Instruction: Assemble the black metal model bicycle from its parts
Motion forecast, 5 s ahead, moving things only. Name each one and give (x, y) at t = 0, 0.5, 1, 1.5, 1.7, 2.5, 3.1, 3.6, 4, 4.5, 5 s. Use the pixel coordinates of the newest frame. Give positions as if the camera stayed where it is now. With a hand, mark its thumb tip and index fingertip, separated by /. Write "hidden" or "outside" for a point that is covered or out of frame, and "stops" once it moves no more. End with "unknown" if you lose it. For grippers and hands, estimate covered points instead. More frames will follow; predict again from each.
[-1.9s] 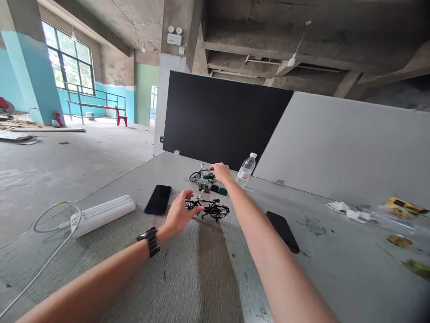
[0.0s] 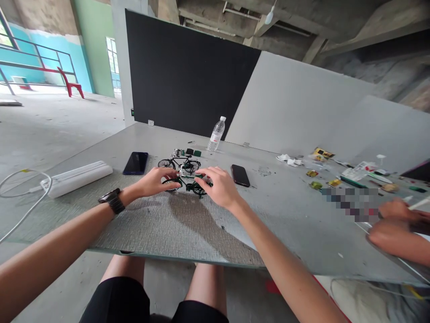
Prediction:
small green plastic part: (198, 153) (198, 153) (198, 152) (209, 152) (211, 164) (211, 166) (216, 171) (215, 175) (215, 175) (215, 175) hidden
left hand: (181, 184)/(179, 179) (178, 186)/(177, 183) (179, 191)/(181, 177) (175, 190)/(170, 186) (175, 189)/(167, 187) (179, 191)/(172, 186) (177, 182)/(174, 181) (171, 191)/(174, 182) (170, 188)/(172, 186) (170, 187)/(169, 186) (162, 180)/(166, 172)
right hand: (198, 178)/(195, 174) (208, 144)/(207, 146) (198, 153)/(197, 149) (208, 154)/(208, 151) (212, 165)/(211, 161) (212, 168)/(211, 164) (216, 171)/(214, 168) (213, 165)/(210, 161) (173, 197)/(176, 201) (171, 197)/(173, 198) (212, 170)/(211, 174)

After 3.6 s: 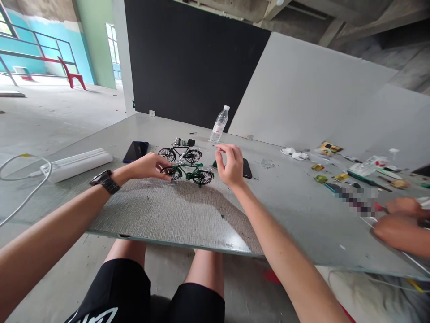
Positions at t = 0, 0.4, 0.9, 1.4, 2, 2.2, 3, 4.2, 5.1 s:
left hand: (171, 179)/(174, 171) (170, 176)/(172, 174) (170, 175)/(170, 175) (162, 168)/(166, 160) (174, 155)/(173, 154) (170, 161)/(169, 157) (169, 161)/(168, 159) (178, 160)/(176, 158) (178, 160)/(176, 158)
right hand: (215, 154)/(211, 150) (173, 185)/(176, 189) (171, 184)/(173, 186) (214, 160)/(213, 164) (212, 157)/(209, 157) (208, 157)/(206, 156) (200, 151)/(198, 145) (178, 153)/(176, 157) (182, 152)/(176, 154)

